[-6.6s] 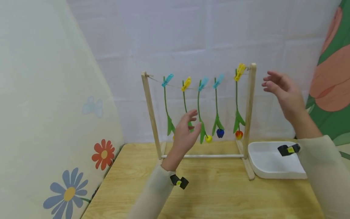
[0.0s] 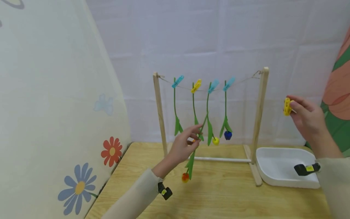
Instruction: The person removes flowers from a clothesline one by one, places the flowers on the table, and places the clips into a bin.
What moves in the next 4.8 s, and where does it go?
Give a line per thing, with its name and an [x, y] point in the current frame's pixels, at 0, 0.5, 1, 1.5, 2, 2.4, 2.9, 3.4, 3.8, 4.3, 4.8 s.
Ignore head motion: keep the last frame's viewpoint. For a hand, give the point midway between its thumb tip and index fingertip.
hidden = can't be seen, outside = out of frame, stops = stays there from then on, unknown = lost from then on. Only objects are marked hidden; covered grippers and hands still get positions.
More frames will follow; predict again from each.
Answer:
red and yellow tulip: [192, 156] [182, 165] [165, 176] [150, 167] [153, 158] [150, 159] [146, 162] [143, 164] [142, 166] [140, 166] [139, 167]
yellow clothespin: [287, 106] [289, 117] [289, 126] [287, 133] [285, 139] [285, 142] [284, 145] [283, 149] [282, 152] [280, 154] [279, 155]
left hand: [190, 132] [184, 138] [179, 145] [174, 149] [172, 153] [169, 158] [164, 161] [160, 163] [160, 164] [157, 165] [154, 166]
right hand: [275, 100] [276, 111] [277, 120] [274, 127] [273, 133] [273, 136] [272, 140] [270, 143] [269, 146] [264, 147] [263, 150]

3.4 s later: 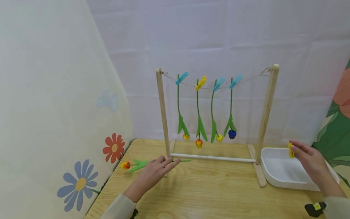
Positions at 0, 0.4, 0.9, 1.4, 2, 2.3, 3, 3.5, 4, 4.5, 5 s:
red and yellow tulip: [145, 164] [144, 165] [141, 165] [139, 167] [138, 169] [138, 169] [139, 170] [141, 172] stops
yellow clothespin: [291, 150] [290, 153] [288, 155] [286, 157] [285, 159] [283, 159] [280, 166] [272, 168] stops
left hand: [162, 162] [161, 163] [159, 164] [156, 165] [155, 167] [155, 167] [154, 168] [155, 167] [162, 162] [170, 152] [175, 144]
right hand: [277, 144] [275, 147] [270, 148] [268, 151] [269, 154] [267, 156] [266, 156] [266, 154] [261, 145] [260, 134] [258, 124]

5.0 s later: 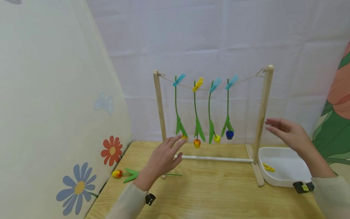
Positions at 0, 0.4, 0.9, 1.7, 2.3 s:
left hand: [173, 145] [177, 139] [182, 133] [191, 123] [199, 116]
right hand: [254, 124] [253, 116] [250, 106] [243, 93] [238, 84]

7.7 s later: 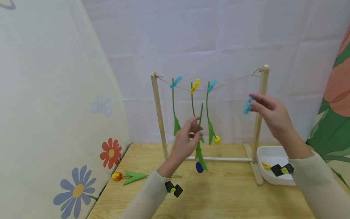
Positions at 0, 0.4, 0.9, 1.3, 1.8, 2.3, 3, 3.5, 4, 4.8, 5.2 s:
blue tulip: [199, 148] [189, 151] [178, 158] [167, 166] [170, 153] [163, 161] [147, 173] [136, 176] [134, 177] [135, 180] [135, 180]
light blue clothespin: [248, 106] [254, 112] [262, 119] [266, 123] [271, 128] [276, 136] [281, 145] [282, 148] [282, 152] [284, 157] [284, 158]
left hand: [190, 124] [181, 129] [174, 136] [169, 141] [166, 147] [163, 158] [160, 168] [154, 172] [151, 175] [149, 178] [148, 179]
right hand: [238, 101] [243, 107] [252, 114] [255, 118] [260, 125] [266, 130] [269, 137] [269, 141] [270, 145] [273, 149] [272, 151]

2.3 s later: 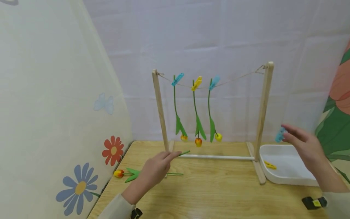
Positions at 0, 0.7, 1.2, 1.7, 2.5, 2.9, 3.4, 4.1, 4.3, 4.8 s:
blue tulip: [164, 159] [148, 172] [138, 174] [136, 175] [136, 177] stops
light blue clothespin: [280, 134] [284, 144] [285, 147] [285, 151] [288, 156] [288, 157] [288, 159] [281, 167] stops
left hand: [164, 156] [162, 166] [155, 170] [152, 173] [150, 176] [149, 177] [150, 177] [151, 177] [152, 175] [156, 167]
right hand: [269, 129] [272, 136] [272, 140] [273, 144] [276, 148] [275, 150] [275, 152] [272, 153] [271, 152] [264, 143]

